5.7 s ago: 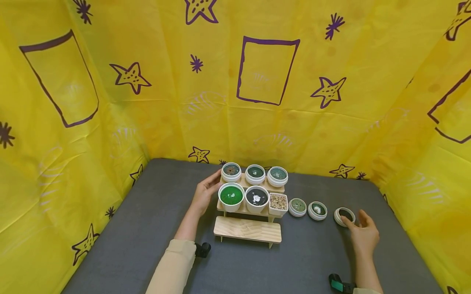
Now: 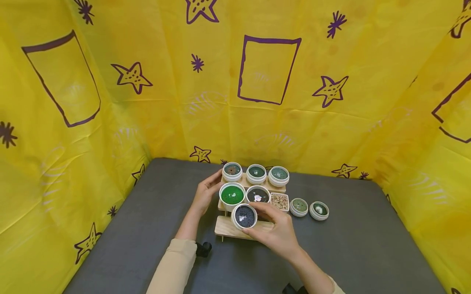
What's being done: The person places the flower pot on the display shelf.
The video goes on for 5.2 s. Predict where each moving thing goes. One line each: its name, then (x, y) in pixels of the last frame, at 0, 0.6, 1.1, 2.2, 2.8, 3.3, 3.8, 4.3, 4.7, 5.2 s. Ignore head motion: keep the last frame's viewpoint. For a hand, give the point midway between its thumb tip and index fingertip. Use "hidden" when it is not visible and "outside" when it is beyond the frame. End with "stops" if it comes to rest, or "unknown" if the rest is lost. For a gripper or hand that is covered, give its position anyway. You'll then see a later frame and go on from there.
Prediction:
round white pot with black filling: (244, 217) (230, 231) (231, 226) (229, 224) stops
right hand: (243, 220) (227, 232) (227, 229) (226, 225) (232, 226) (255, 218) (300, 193) (326, 190) (322, 199) (321, 207)

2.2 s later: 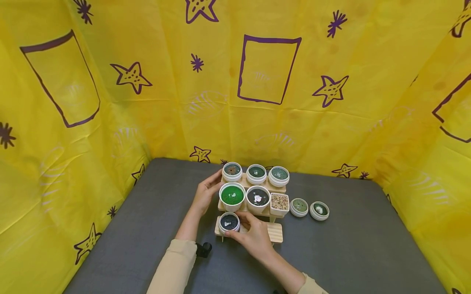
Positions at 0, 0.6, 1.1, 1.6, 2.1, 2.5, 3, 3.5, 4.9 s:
right hand: (226, 225) (232, 227) (255, 218) (300, 194) (326, 190) (322, 199) (321, 207) (320, 210) (320, 201)

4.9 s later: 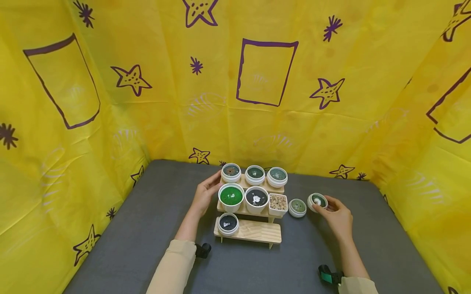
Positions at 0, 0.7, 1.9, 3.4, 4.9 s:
round white pot with dark green filling: (317, 203) (312, 193) (285, 201) (254, 232) (251, 227)
right hand: (318, 201) (313, 193) (285, 202) (251, 234) (248, 229)

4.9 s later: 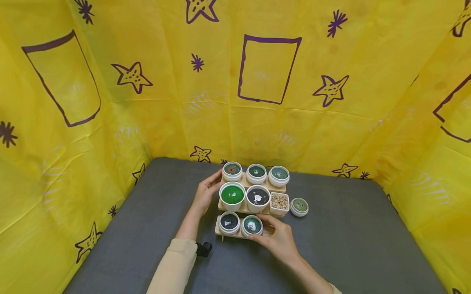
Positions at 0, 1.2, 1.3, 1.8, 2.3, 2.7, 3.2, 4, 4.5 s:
right hand: (249, 229) (280, 222) (284, 219) (297, 210) (300, 204) (301, 201) (301, 205) stops

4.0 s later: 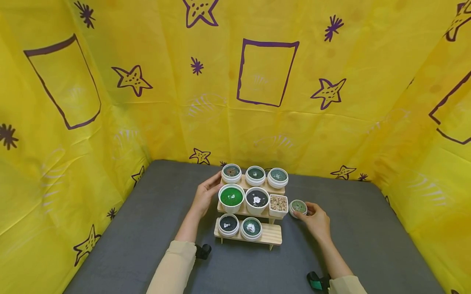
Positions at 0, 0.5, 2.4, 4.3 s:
right hand: (299, 209) (299, 208) (292, 215) unknown

